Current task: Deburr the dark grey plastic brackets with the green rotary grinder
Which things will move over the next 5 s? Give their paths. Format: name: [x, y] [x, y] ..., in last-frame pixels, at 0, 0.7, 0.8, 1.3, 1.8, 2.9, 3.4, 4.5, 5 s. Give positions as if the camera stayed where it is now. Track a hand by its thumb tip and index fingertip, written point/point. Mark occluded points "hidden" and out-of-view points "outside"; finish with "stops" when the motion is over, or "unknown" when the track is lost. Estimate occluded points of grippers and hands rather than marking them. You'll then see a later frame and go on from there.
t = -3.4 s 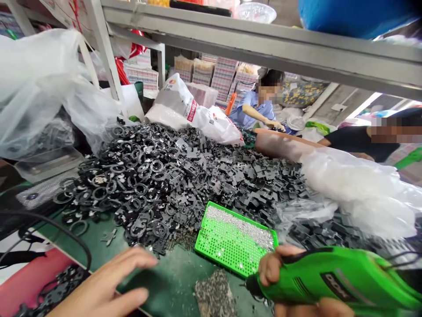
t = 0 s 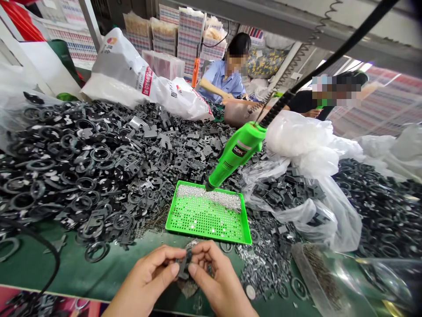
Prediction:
small dark grey slider bracket: [185, 264] [186, 268] [186, 269] [216, 266] [213, 266] [182, 254] [213, 267] hidden hidden
left hand: [181, 264]/[185, 256] [186, 271]/[188, 276] [185, 272]/[187, 276] [184, 275]/[197, 266] [151, 235]/[155, 233] [170, 251]/[173, 246] [190, 266]/[206, 245] [190, 281]/[195, 270] [80, 219]/[87, 210]
right hand: [190, 266]/[189, 258] [193, 281]/[190, 260] [194, 281]/[189, 258] [219, 262]/[224, 277] [219, 261]/[218, 260] [186, 256]/[189, 265] [220, 272]/[212, 262] [204, 265]/[204, 268] unknown

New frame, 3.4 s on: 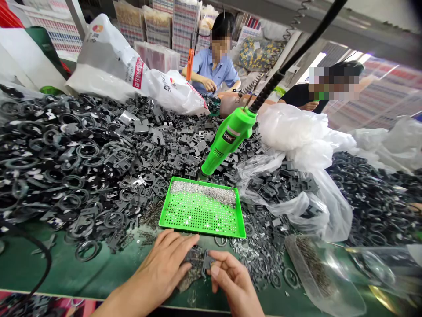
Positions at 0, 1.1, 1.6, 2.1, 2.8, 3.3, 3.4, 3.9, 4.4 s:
dark grey ribbed base plate: [198, 262] hidden hidden [167, 270] hidden hidden hidden hidden hidden
dark grey plastic ring piece: hidden hidden hidden hidden [182, 258] [176, 265] stops
left hand: [184, 261]/[200, 240] [184, 276]/[189, 265] [68, 218]/[76, 209] [68, 221]/[78, 214] [182, 270]/[180, 248] [185, 272]/[183, 255] [185, 272]/[183, 253] [181, 262]/[185, 256] [182, 265]/[185, 260]
right hand: [214, 266]/[207, 257] [198, 259]/[199, 262] unknown

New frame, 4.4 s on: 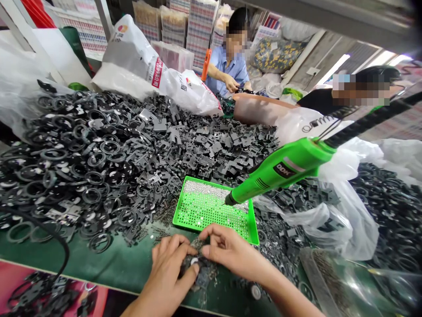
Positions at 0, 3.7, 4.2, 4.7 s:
dark grey plastic ring piece: [190, 266] [198, 269] hidden hidden
dark grey notched cover plate: hidden [243, 215] [220, 279] [199, 279]
right hand: [201, 252]/[199, 248] [254, 224]/[252, 223] [238, 301]/[228, 270] [210, 286]/[205, 272]

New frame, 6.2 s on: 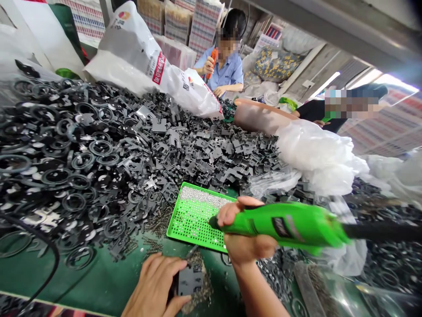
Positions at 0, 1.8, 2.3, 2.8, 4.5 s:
green rotary power tool: [282, 225] [315, 268] [288, 308] [259, 291] hidden
dark grey notched cover plate: [190, 282] [189, 281] [184, 283] [181, 282] [187, 282]
left hand: [185, 288]/[185, 266] [186, 289]/[184, 268] [186, 294]/[184, 269] [191, 299]/[184, 269] [185, 293]/[183, 272]
right hand: [280, 253]/[241, 204] [299, 300]/[242, 239] outside/[218, 291] [230, 291]/[199, 281] unknown

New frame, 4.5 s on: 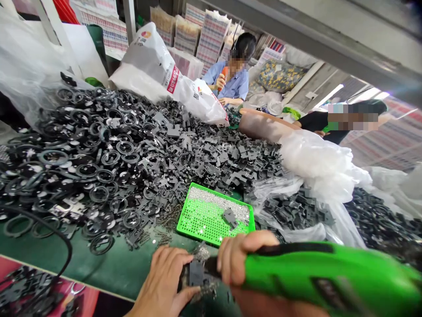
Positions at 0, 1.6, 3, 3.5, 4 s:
green rotary power tool: hidden outside outside [342, 305] [304, 219]
left hand: [192, 284]/[192, 263] [190, 283]/[193, 261] [194, 282]/[198, 259] [189, 292]/[192, 270] unknown

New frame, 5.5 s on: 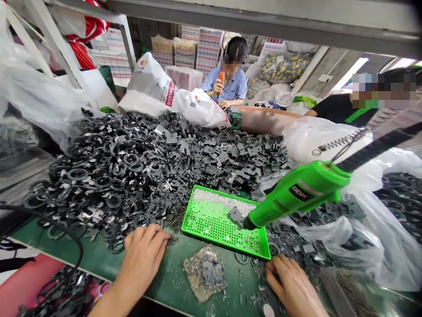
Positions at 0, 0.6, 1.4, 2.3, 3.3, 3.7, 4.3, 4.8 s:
small dark grey slider bracket: hidden hidden hidden [198, 241] [197, 263] [198, 264] [211, 265] [198, 264]
left hand: [165, 242]/[172, 240] [166, 224]/[168, 221] [171, 203]/[173, 196] [194, 235]/[199, 237] [194, 257]/[198, 262] [195, 260]/[199, 265] [168, 265]/[171, 262] [170, 260]/[170, 259]
right hand: [268, 268]/[269, 275] [264, 264]/[260, 262] [206, 251]/[202, 252] [206, 241]/[201, 242] [203, 270]/[202, 256] [205, 273]/[201, 255] [213, 270]/[216, 283] [201, 270]/[203, 283]

